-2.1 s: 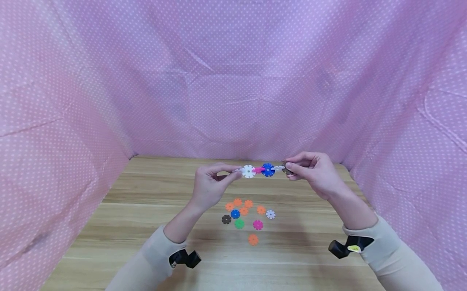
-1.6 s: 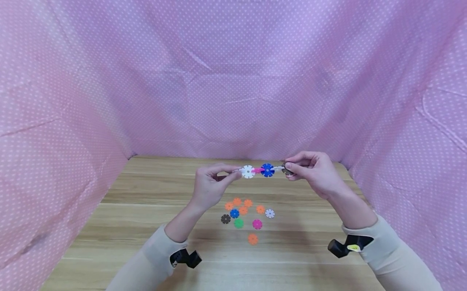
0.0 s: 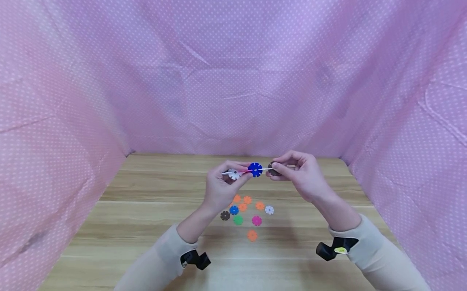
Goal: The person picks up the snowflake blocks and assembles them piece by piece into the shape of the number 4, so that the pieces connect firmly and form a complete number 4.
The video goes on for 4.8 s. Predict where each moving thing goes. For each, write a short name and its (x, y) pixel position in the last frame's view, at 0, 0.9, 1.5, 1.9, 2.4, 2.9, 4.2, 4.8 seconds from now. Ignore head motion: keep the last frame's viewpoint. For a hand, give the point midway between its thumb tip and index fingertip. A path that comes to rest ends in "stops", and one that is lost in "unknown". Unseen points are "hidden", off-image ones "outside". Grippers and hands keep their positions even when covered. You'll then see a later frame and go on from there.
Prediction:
multicolored snowflake block assembly: (252, 170) (253, 167) (241, 155) (240, 154) (240, 154) (239, 153) (243, 157) (247, 159)
orange snowflake block: (260, 206) (260, 206) (260, 206) (260, 206) (259, 205) (261, 193) (276, 153) (279, 151)
left hand: (248, 173) (226, 171) (213, 161) (212, 160) (212, 160) (210, 160) (214, 162) (220, 165)
right hand: (273, 165) (274, 162) (263, 199) (264, 212) (258, 208) (261, 194) (279, 155) (281, 154)

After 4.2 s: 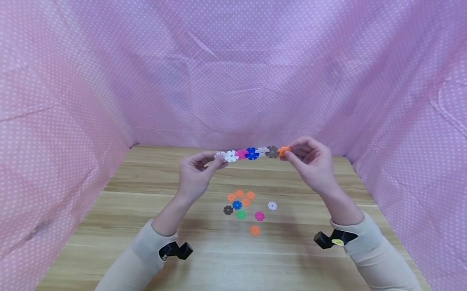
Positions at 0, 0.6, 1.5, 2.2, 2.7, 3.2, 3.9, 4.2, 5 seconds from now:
left hand: (220, 158) (226, 160) (248, 160) (247, 162) (247, 163) (248, 161) stops

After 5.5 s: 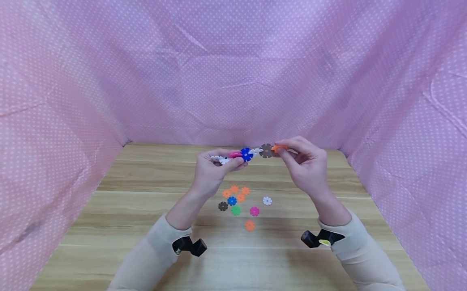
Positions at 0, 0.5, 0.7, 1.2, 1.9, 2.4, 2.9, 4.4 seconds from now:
multicolored snowflake block assembly: (244, 154) (246, 155) (248, 153) (257, 147) (238, 130) (233, 127) (239, 129) (256, 130)
orange snowflake block: (277, 148) (276, 150) (277, 149) (286, 129) (265, 109) (261, 103) (267, 106) (284, 105)
pink snowflake block: (255, 211) (255, 211) (255, 211) (255, 211) (255, 211) (253, 211) (256, 209) (245, 151)
left hand: (240, 157) (243, 159) (244, 157) (233, 157) (214, 148) (209, 146) (213, 148) (231, 152)
right hand: (276, 148) (277, 151) (277, 149) (283, 127) (264, 167) (251, 215) (254, 212) (246, 155)

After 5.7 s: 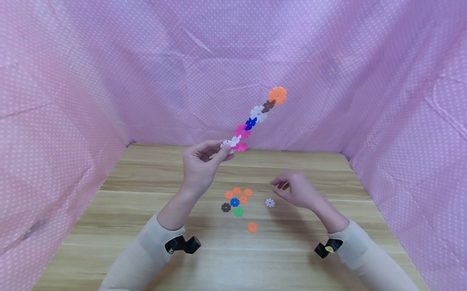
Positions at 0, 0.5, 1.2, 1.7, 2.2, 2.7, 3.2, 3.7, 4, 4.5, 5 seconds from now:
multicolored snowflake block assembly: (250, 124) (252, 127) (252, 127) (252, 127) (255, 128) (258, 129) (260, 130) (263, 133) (264, 133) (256, 127) (251, 125)
orange snowflake block: (277, 95) (279, 100) (279, 100) (279, 100) (283, 102) (286, 103) (287, 104) (292, 107) (294, 107) (283, 97) (275, 93)
pink snowflake block: (241, 146) (242, 150) (243, 149) (243, 149) (246, 150) (249, 151) (249, 151) (252, 155) (253, 155) (247, 150) (247, 149)
white snowflake block: (270, 202) (270, 202) (268, 205) (272, 178) (272, 152) (262, 150) (261, 149) (262, 151) (263, 152) (258, 147) (257, 145)
left hand: (227, 147) (228, 150) (228, 151) (228, 150) (232, 150) (234, 151) (235, 152) (238, 154) (240, 154) (234, 150) (232, 150)
right hand: (272, 189) (271, 203) (267, 207) (272, 178) (274, 155) (266, 153) (265, 152) (264, 154) (264, 154) (259, 169) (254, 212)

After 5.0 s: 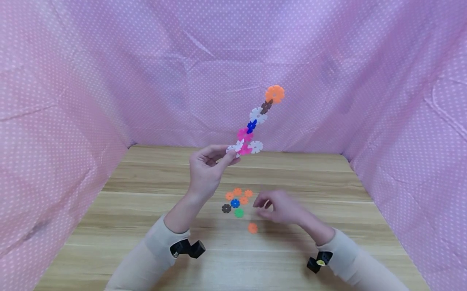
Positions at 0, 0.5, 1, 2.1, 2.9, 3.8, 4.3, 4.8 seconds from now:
multicolored snowflake block assembly: (251, 127) (251, 126) (251, 126) (254, 128) (254, 128) (258, 132) (249, 128) (241, 123)
orange snowflake block: (274, 95) (274, 93) (274, 93) (278, 97) (278, 99) (284, 106) (272, 96) (261, 87)
pink snowflake block: (246, 150) (246, 150) (246, 150) (248, 152) (246, 150) (248, 154) (244, 151) (237, 148)
orange snowflake block: (252, 228) (252, 226) (257, 216) (276, 150) (264, 145) (267, 154) (267, 148) (258, 143)
right hand: (254, 213) (249, 229) (255, 218) (277, 150) (268, 150) (268, 157) (272, 150) (249, 181)

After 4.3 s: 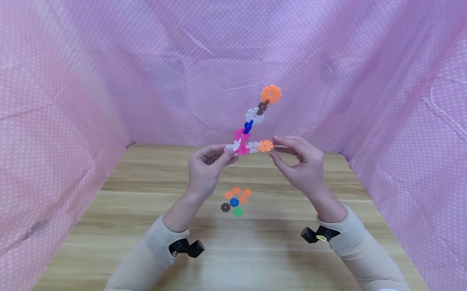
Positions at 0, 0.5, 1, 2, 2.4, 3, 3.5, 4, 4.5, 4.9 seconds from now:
multicolored snowflake block assembly: (248, 127) (240, 122) (238, 121) (242, 122) (244, 123) (242, 122) (244, 123) (245, 125) (243, 122) (235, 117)
orange snowflake block: (271, 95) (260, 86) (256, 86) (262, 89) (264, 89) (263, 89) (264, 91) (266, 93) (263, 87) (253, 80)
pink snowflake block: (243, 150) (236, 146) (234, 145) (238, 147) (240, 147) (238, 147) (238, 147) (239, 148) (238, 146) (233, 143)
white snowflake block: (253, 147) (246, 143) (245, 143) (248, 144) (250, 145) (248, 144) (249, 145) (250, 146) (249, 143) (243, 139)
orange snowflake block: (266, 146) (259, 142) (257, 141) (261, 143) (262, 144) (260, 144) (261, 144) (261, 145) (260, 141) (254, 137)
orange snowflake block: (247, 192) (247, 192) (246, 191) (258, 168) (275, 140) (273, 139) (271, 140) (271, 142) (270, 137) (263, 132)
left hand: (230, 151) (222, 148) (221, 147) (224, 149) (226, 149) (225, 149) (226, 149) (228, 150) (225, 148) (219, 146)
right hand: (271, 149) (248, 179) (245, 197) (254, 170) (271, 144) (275, 137) (273, 139) (271, 141) (270, 136) (255, 162)

